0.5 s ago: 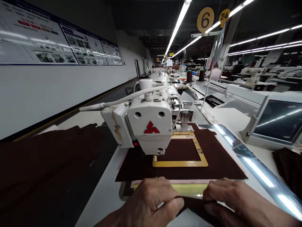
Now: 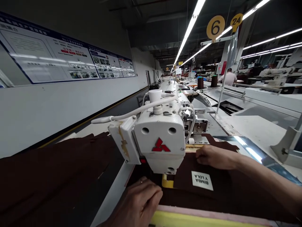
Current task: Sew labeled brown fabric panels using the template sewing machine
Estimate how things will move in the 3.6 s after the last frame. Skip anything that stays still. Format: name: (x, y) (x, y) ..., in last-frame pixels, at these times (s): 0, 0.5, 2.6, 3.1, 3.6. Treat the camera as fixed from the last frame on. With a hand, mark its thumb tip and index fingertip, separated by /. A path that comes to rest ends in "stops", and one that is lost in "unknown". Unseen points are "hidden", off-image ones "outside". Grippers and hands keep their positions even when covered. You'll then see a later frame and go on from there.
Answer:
small brown fabric piece with white label: (198, 175) (191, 168) (192, 166) (193, 165) (189, 166)
left hand: (158, 191)/(163, 200) (161, 194)/(170, 182) (155, 169)/(159, 162) unknown
right hand: (199, 162)/(201, 164) (191, 153)/(187, 153) (174, 175)/(176, 171) (174, 175)/(175, 167) (170, 177)/(171, 161)

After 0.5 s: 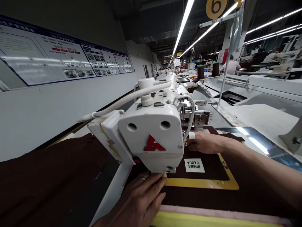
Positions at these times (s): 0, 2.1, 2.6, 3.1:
left hand: (160, 193)/(170, 179) (154, 166)/(159, 159) unknown
right hand: (192, 147)/(188, 148) (174, 172)/(176, 167) (174, 172)/(175, 163) (170, 174)/(171, 157)

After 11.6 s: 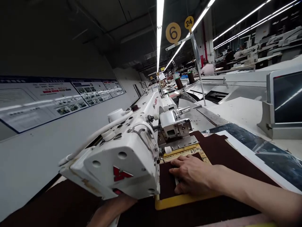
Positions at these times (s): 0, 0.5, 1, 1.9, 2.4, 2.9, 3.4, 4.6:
right hand: (176, 193)/(172, 176) (169, 196)/(170, 175) (169, 195)/(168, 178) (166, 194)/(165, 180) (162, 195)/(165, 182) (167, 192)/(170, 184) (168, 192)/(171, 184) (169, 189)/(166, 176)

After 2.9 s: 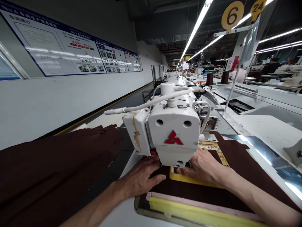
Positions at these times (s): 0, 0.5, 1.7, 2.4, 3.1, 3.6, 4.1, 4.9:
small brown fabric piece with white label: (196, 163) (198, 163) (197, 162) (199, 162) (201, 176) (204, 189) (204, 194) (202, 196)
left hand: (163, 177)/(172, 164) (164, 177)/(174, 162) (163, 172)/(169, 167) (162, 177)/(169, 166) (162, 177)/(169, 167) (165, 185)/(173, 174) (175, 196)/(184, 178) (181, 194)/(187, 177)
right hand: (181, 167)/(182, 162) (182, 167)/(183, 163) (181, 166)/(179, 155) (181, 172)/(179, 157) (181, 189)/(179, 166) (182, 205)/(177, 176) (184, 206)/(180, 178) (190, 194)/(189, 174)

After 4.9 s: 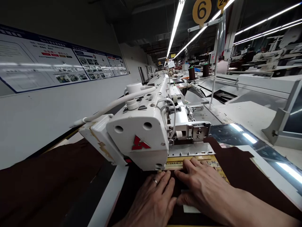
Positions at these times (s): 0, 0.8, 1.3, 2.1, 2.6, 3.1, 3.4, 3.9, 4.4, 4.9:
small brown fabric piece with white label: (189, 195) (194, 192) (193, 190) (193, 195) (195, 195) (194, 196) (191, 196) (180, 196) (170, 197) (160, 196)
left hand: (169, 198)/(174, 179) (189, 208)/(188, 180) (193, 207)/(190, 180) (196, 226)/(192, 189) (193, 216)/(192, 190) (188, 216)/(190, 189) (186, 221)/(187, 189) outside/(178, 189) outside/(181, 189) outside/(179, 188)
right hand: (177, 196)/(176, 175) (216, 182)/(211, 171) (217, 185)/(211, 171) (218, 183)/(213, 175) (216, 184)/(212, 175) (213, 184)/(210, 175) (212, 184)/(206, 173) (205, 183)/(200, 176) (195, 183)/(194, 180) (185, 183)/(185, 182)

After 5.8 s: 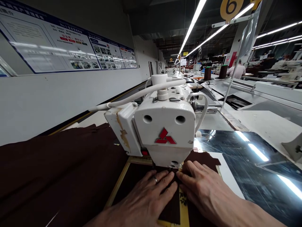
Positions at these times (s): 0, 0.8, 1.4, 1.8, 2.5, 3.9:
small brown fabric piece with white label: (150, 189) (146, 186) (146, 188) (145, 189) (144, 187) (146, 175)
left hand: outside/(179, 186) (165, 207)/(175, 179) (173, 212)/(177, 173) (165, 215)/(175, 178) (164, 208)/(174, 181) (165, 203)/(175, 185)
right hand: (186, 181)/(179, 180) (187, 198)/(179, 187) (186, 219)/(179, 215) outside/(178, 225) (170, 215)/(175, 218) (169, 203)/(173, 193)

